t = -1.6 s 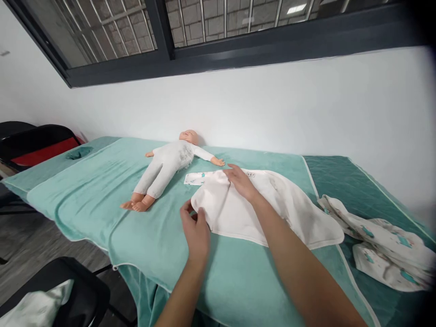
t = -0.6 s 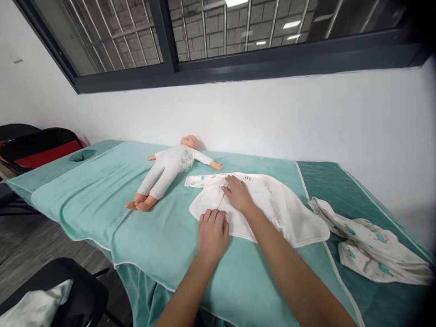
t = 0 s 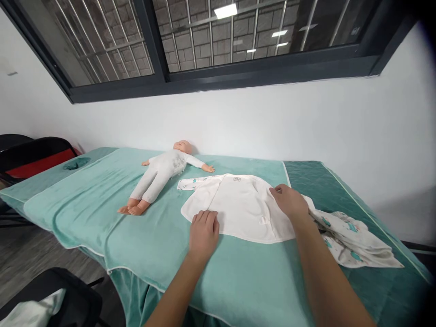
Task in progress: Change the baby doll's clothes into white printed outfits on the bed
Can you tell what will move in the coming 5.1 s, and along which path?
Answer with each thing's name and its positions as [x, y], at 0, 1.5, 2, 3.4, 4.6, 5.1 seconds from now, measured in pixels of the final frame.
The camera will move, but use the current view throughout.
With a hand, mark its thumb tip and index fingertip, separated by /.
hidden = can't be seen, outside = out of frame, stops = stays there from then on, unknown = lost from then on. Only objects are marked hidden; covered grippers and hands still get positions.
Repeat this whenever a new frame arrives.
left hand: [214, 219]/[218, 215] [234, 206]/[237, 211] [234, 206]/[236, 212] [249, 222]/[247, 214] [266, 232]/[271, 228] [289, 231]/[291, 228]
right hand: [273, 188]/[276, 192] [308, 193]/[309, 184] [305, 198]/[316, 194] [269, 194]/[268, 193] [242, 199]/[246, 195] [272, 182]/[272, 183]

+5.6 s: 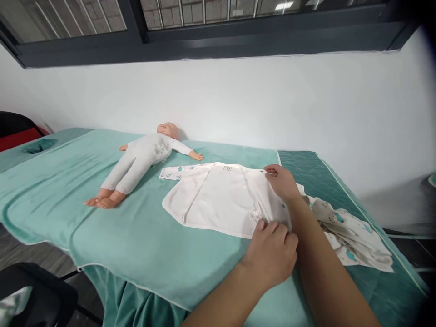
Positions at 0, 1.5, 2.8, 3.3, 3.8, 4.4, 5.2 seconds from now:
white printed baby shirt: [227, 199] [225, 204] [225, 204] [225, 204] [225, 204] [210, 207] [210, 202]
baby doll in white bodysuit: [144, 152] [144, 152] [151, 159] [212, 182] [228, 186] [236, 192] [238, 195]
left hand: [294, 246]/[290, 244] [175, 232]/[180, 223] [126, 161]/[139, 167] [187, 192]/[200, 186] [210, 195]/[216, 189] [203, 177]/[203, 178] [183, 171]/[183, 171]
right hand: [267, 174]/[264, 170] [215, 187]/[218, 175] [159, 134]/[174, 135] [218, 145]/[231, 143] [233, 151]/[243, 145] [195, 171]/[198, 166] [195, 169]/[204, 167]

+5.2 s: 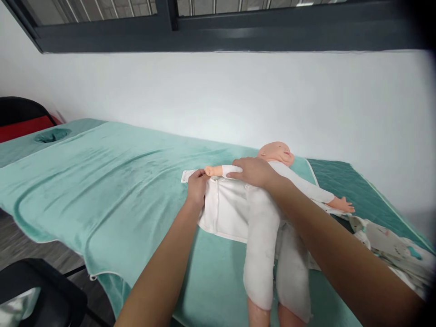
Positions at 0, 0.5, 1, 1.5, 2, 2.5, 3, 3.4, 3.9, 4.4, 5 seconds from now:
white printed baby shirt: [240, 211] [240, 211] [239, 208] [239, 207] [249, 209] [265, 205] [270, 208] [265, 204] [258, 199] [252, 191] [276, 207]
baby doll in white bodysuit: [276, 207] [277, 207] [275, 205] [275, 204] [272, 199] [264, 194] [256, 196] [258, 196] [258, 196] [250, 191] [248, 192]
left hand: [213, 174]/[212, 173] [218, 174]/[219, 175] [215, 176]/[213, 174] [222, 176]/[222, 178] [221, 175]/[220, 176] [244, 160]/[242, 164] [269, 179]/[273, 181] [248, 193]/[259, 190] [281, 160]/[280, 159] [317, 197]/[315, 194] [303, 180]/[306, 170]
right hand: [227, 173]/[233, 171] [231, 176]/[237, 173] [228, 172]/[235, 169] [238, 163]/[235, 160] [314, 182]/[310, 184] [299, 183]/[293, 177] [286, 192]/[280, 176] [286, 192]/[280, 177] [286, 191]/[281, 175] [283, 197]/[276, 181] [301, 191]/[299, 188]

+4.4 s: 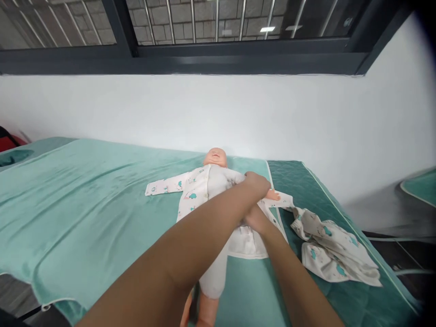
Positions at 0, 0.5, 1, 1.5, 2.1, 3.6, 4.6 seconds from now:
white printed baby shirt: [213, 198] [232, 210] [229, 208] [224, 203] [216, 197] [209, 198] [207, 201]
baby doll in white bodysuit: [211, 198] [207, 199] [208, 200] [204, 198] [209, 202] [205, 208] [205, 208]
left hand: [263, 197]/[264, 195] [250, 183]/[256, 174] [247, 186]/[253, 181] [245, 192]/[243, 188] [234, 175]/[242, 168] [179, 197]/[184, 197] [181, 197]/[184, 197]
right hand: [233, 201]/[231, 186] [246, 194]/[247, 191] [261, 192]/[263, 196] unknown

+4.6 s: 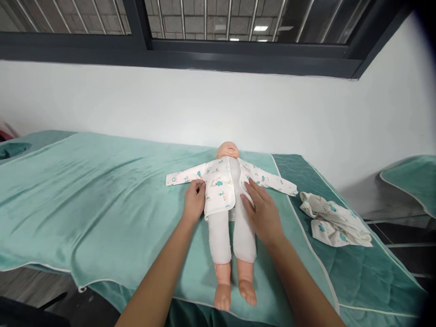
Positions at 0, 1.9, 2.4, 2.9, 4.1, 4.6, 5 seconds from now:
white printed baby shirt: [229, 185] [230, 186] [231, 187] [234, 182] [233, 173] stops
baby doll in white bodysuit: [230, 191] [230, 191] [230, 192] [232, 187] [231, 178] stops
left hand: [204, 184]/[205, 184] [204, 181]/[205, 184] [206, 180]/[207, 183] [217, 178]/[213, 171] [201, 167]/[204, 167] [185, 165]/[178, 164] [179, 165]/[172, 163]

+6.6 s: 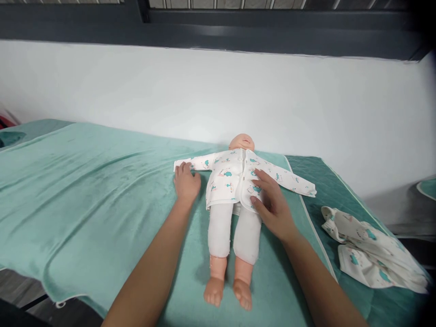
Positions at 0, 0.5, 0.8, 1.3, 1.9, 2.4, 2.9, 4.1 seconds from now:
left hand: [198, 176]/[195, 165] [199, 171]/[199, 163] [236, 200]/[238, 181] [221, 180]/[223, 181] [188, 177]/[182, 173] [207, 194]/[199, 184] [199, 193]/[199, 194] [202, 197]/[204, 194]
right hand: [253, 199]/[252, 184] [246, 209]/[252, 187] [246, 214]/[251, 200] [250, 211]/[250, 204] [306, 199]/[305, 204] [278, 213]/[292, 202] [285, 215]/[287, 209] [286, 227]/[285, 216]

